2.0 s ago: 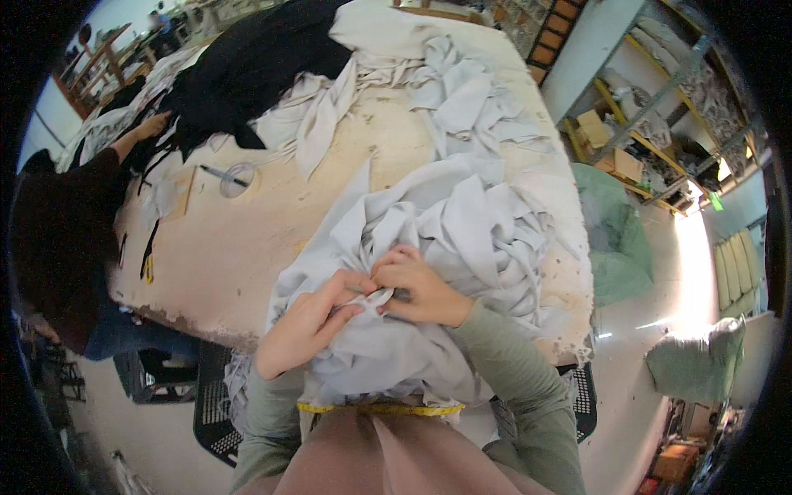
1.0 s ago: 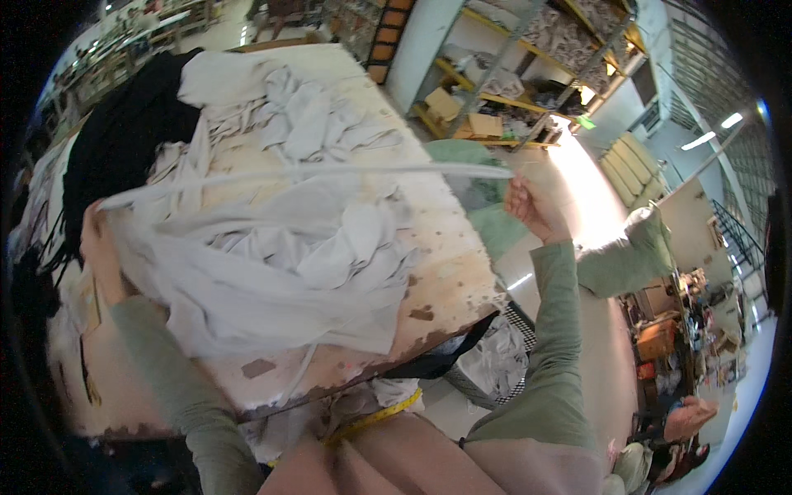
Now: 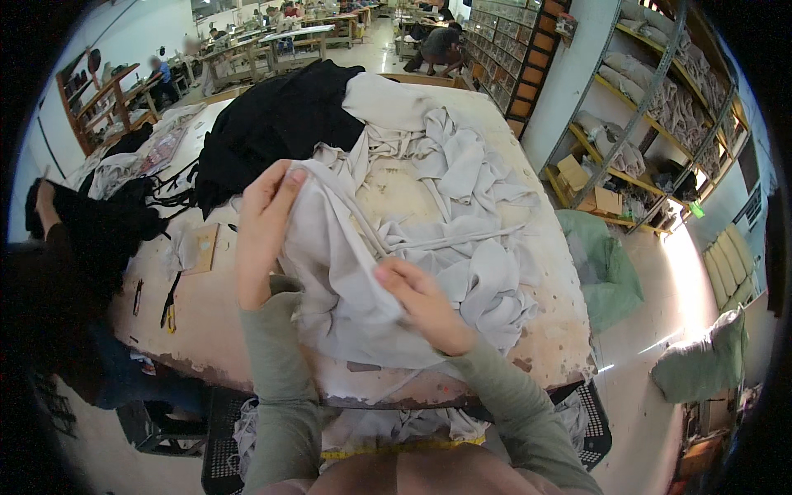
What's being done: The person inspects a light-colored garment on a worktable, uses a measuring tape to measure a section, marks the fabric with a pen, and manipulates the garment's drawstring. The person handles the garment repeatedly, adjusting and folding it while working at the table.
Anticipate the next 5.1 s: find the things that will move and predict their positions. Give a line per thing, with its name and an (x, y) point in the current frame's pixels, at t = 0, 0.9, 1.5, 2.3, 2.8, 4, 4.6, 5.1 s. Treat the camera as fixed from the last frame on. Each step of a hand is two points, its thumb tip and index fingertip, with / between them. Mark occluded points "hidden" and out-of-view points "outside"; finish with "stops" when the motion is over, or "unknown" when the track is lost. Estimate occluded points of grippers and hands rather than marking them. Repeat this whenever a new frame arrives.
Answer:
light gray garment with drawstrings: (349, 285) (369, 281) (399, 301) (411, 303) (418, 309) (420, 321) (413, 313) (406, 326)
left hand: (306, 172)/(313, 180) (213, 159)/(217, 155) (394, 227)/(387, 225) (385, 234)/(377, 234) (401, 265)/(395, 239) (459, 263)/(456, 263) (451, 271)/(447, 245) (440, 290)/(438, 277)
right hand: (376, 270)/(365, 279) (506, 287)/(502, 288) (457, 252)/(455, 251) (475, 241)/(485, 217) (471, 244)/(475, 224) (457, 250)/(451, 245) (470, 250)/(468, 245) (451, 247)/(446, 249)

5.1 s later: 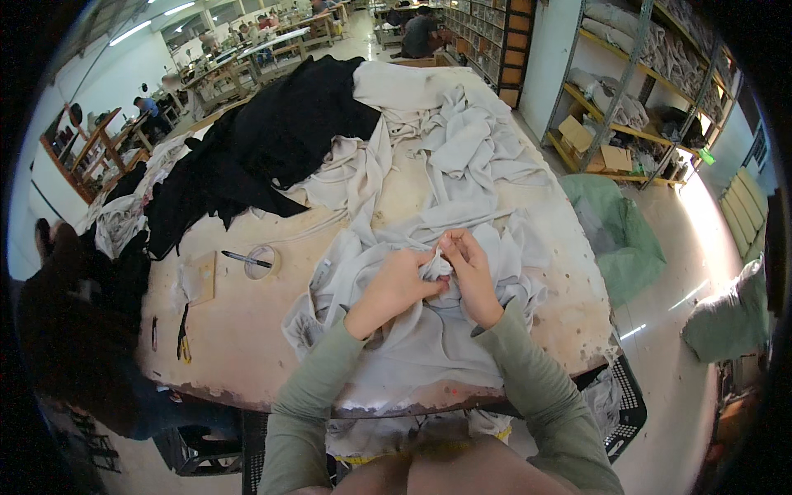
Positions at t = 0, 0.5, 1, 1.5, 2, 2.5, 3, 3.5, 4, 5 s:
light gray garment with drawstrings: (408, 328) (419, 325) (415, 323) (425, 306) (408, 315) (384, 331) (407, 336) stops
left hand: (439, 286)/(437, 271) (425, 255)/(428, 238) (426, 234)/(434, 227) (419, 243)/(406, 224) (342, 319)/(335, 303) (400, 456)/(409, 441) (404, 282)/(393, 254) (428, 284)/(426, 260) (427, 294)/(424, 274) (414, 303)/(417, 285)
right hand: (445, 238)/(440, 241) (438, 249)/(437, 235) (443, 252)/(440, 238) (542, 205)/(538, 204) (478, 223)/(469, 221) (411, 239)/(421, 248) (421, 254)/(420, 253) (420, 268)/(417, 264) (431, 258)/(428, 252) (423, 268)/(421, 272)

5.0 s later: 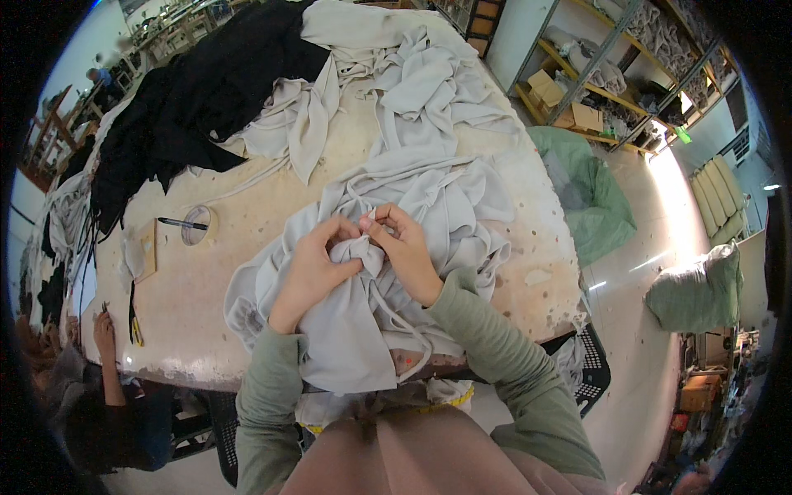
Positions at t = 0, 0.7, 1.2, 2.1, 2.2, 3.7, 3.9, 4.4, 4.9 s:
light gray garment with drawstrings: (353, 303) (351, 305) (357, 288) (338, 240) (335, 235) (327, 240) stops
black pen: (182, 224) (182, 224) (182, 224) (239, 177) (249, 167) (413, 245) (400, 268) (535, 166) (382, 318)
roll of masking tape: (199, 225) (199, 225) (199, 225) (199, 225) (199, 225) (360, 216) (340, 196) (343, 245) (205, 260)
strip of masking tape: hidden hidden hidden hidden hidden hidden (349, 228) (343, 253) (338, 275)
left hand: (359, 262)/(363, 241) (348, 235)/(357, 217) (349, 227)/(352, 216) (243, 209)/(241, 206) (260, 205)/(258, 200) (363, 256)/(364, 220) (336, 238)/(337, 199) (365, 262)/(378, 261) (255, 273)/(248, 258)
right hand: (368, 221)/(367, 226) (371, 236)/(361, 205) (431, 171)/(440, 165) (399, 208)/(406, 163) (389, 213)/(398, 166) (386, 225)/(383, 210) (380, 235)/(374, 227) (496, 150)/(511, 137) (389, 302)/(356, 259)

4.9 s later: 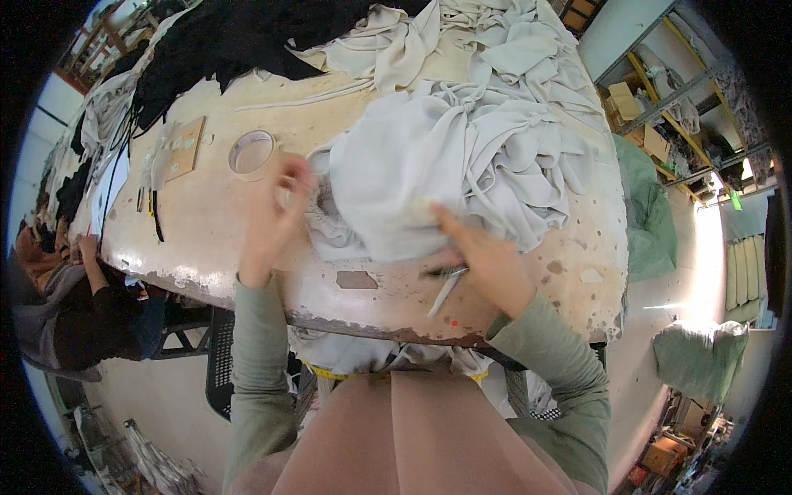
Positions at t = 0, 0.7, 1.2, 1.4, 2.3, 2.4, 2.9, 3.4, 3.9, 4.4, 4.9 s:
light gray garment with drawstrings: (402, 173) (460, 216) stops
black pen: (445, 271) (575, 276) (576, 288) (557, 290) (558, 272) (586, 278) (573, 274) (558, 291) (557, 285) stops
strip of masking tape: (421, 210) (560, 246) (537, 279) (526, 281) (529, 277) (544, 267) (507, 273) stops
left hand: (311, 189)/(306, 172) (385, 322)/(393, 298) (488, 331)/(510, 302) (481, 328)/(500, 307) (476, 319)/(493, 302) (483, 318)/(494, 303) (478, 328)/(495, 297) stops
right hand: (447, 257)/(432, 201) (576, 268)/(588, 218) (539, 290)/(545, 281) (522, 296)/(535, 280) (538, 268)/(565, 257) (572, 255)/(587, 252) (551, 252)/(551, 254) (515, 267)/(522, 287) stops

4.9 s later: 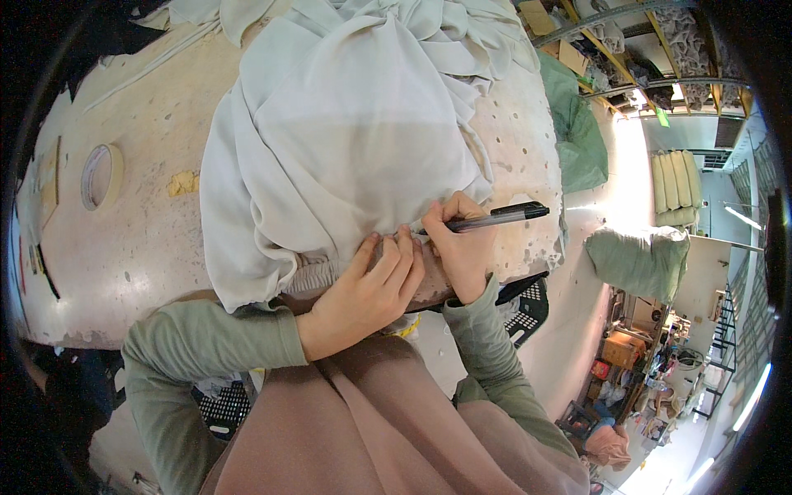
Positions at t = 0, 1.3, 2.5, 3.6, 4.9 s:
black pen: (488, 219) (490, 215) (494, 213) (497, 214) (505, 221)
right hand: (428, 203)/(442, 227) (434, 199)/(445, 223) (439, 197)/(449, 220) (441, 197)/(449, 215) (459, 194)/(466, 219)

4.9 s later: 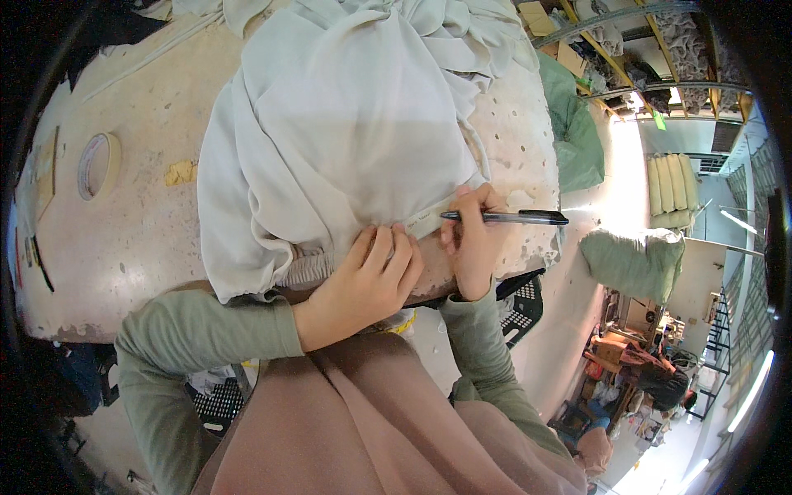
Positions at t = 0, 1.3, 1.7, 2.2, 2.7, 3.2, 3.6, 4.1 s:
black pen: (504, 217) (484, 224) (489, 225) (490, 224) (487, 221) (490, 222) (490, 220) (498, 212)
right hand: (458, 189)/(465, 214) (425, 208)/(439, 228) (432, 202)/(445, 229) (433, 202)/(446, 229) (429, 204)/(442, 228) (434, 202)/(448, 228) (433, 201)/(447, 226) (443, 197)/(455, 221)

